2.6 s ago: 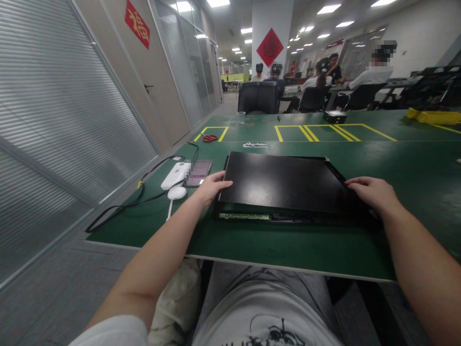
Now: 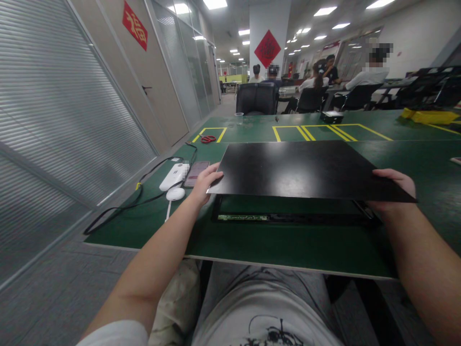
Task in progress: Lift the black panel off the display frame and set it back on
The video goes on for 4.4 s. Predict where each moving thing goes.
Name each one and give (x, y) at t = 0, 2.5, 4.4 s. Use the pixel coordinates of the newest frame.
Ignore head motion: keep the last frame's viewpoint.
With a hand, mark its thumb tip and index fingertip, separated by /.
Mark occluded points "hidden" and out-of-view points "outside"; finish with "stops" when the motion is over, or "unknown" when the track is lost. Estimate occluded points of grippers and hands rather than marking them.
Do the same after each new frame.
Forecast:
thin black display panel: (297, 169) (375, 165) (337, 155)
left hand: (225, 173)/(227, 164) (228, 191)/(230, 183) (224, 181)/(228, 174)
right hand: (367, 170)/(351, 170) (381, 184)/(404, 184) (390, 172)/(401, 165)

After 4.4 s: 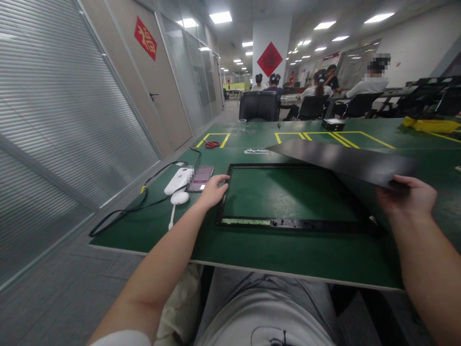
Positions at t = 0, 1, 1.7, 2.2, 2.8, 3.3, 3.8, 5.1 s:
thin black display panel: (339, 161) (277, 174) (281, 182) stops
left hand: (227, 185)/(231, 179) (218, 174)/(220, 167) (231, 184)/(229, 178) (233, 186)/(231, 180) (233, 185)/(230, 180) (228, 183)/(225, 178) (227, 183)/(225, 178) (231, 186)/(229, 180)
right hand: (392, 180)/(403, 172) (352, 188)/(342, 179) (355, 188)/(357, 180) (357, 189)/(360, 181) (358, 191)/(357, 181) stops

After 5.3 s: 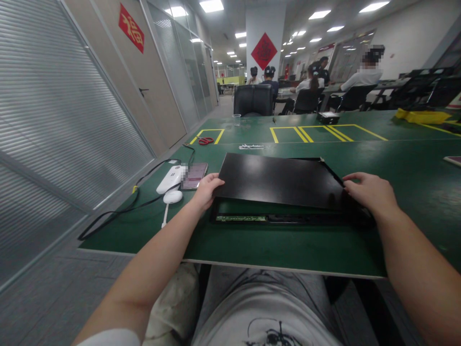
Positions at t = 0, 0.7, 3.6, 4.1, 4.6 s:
left hand: (226, 184)/(224, 177) (227, 184)/(227, 174) (224, 185)/(222, 181) (225, 189)/(223, 186) (225, 190)/(224, 188)

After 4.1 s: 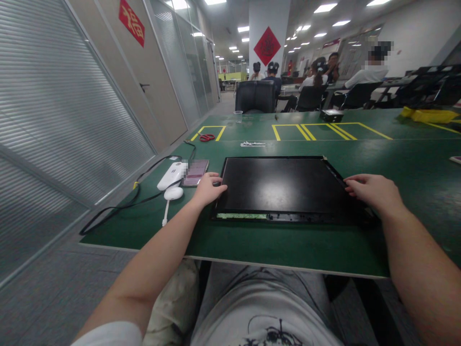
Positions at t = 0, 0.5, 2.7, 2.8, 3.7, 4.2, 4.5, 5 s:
left hand: (225, 187)/(224, 183) (226, 187)/(225, 185) (219, 187)/(223, 184) (219, 188)/(223, 184) (224, 182)/(221, 172) (226, 178)/(220, 169) (228, 174)/(219, 167) (226, 174)/(228, 170)

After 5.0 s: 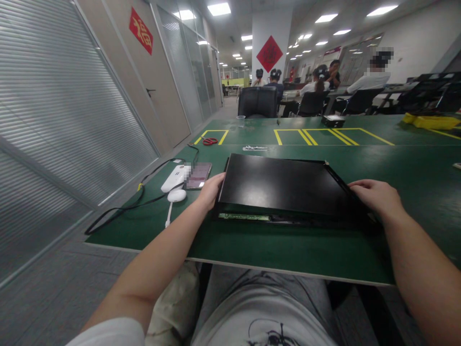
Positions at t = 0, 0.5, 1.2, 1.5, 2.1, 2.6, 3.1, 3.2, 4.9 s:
thin black display panel: (283, 183) (284, 183) (285, 176) (282, 174) (294, 171) (345, 162) (387, 165) (389, 166) (375, 161)
left hand: (229, 177)/(231, 173) (235, 184)/(235, 173) (235, 181)/(233, 164) (229, 177)/(230, 163) (226, 175)/(228, 169) (228, 186)/(230, 182) (229, 189)/(232, 185) stops
right hand: (352, 188)/(349, 189) (352, 188)/(349, 189) (348, 185)/(348, 189) (348, 182)/(348, 184) (363, 180)/(360, 170) (377, 174)/(392, 173) (403, 179)/(423, 182) (404, 180)/(426, 182) (390, 175)/(408, 175)

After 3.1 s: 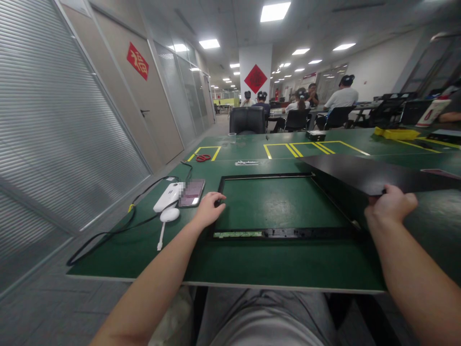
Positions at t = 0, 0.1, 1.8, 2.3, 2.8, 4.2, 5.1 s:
thin black display panel: (364, 174) (366, 175) (353, 171) (310, 170) (286, 180) (271, 192) (271, 193)
left hand: (223, 205)/(226, 200) (224, 205)/(226, 201) (225, 205)/(227, 201) (213, 184)/(215, 186) (218, 190)/(221, 188) (220, 194)/(218, 189) (220, 194)/(219, 190)
right hand: (379, 186)/(395, 188) (380, 187)/(398, 188) (367, 183)/(382, 183) (364, 182)/(366, 177) unknown

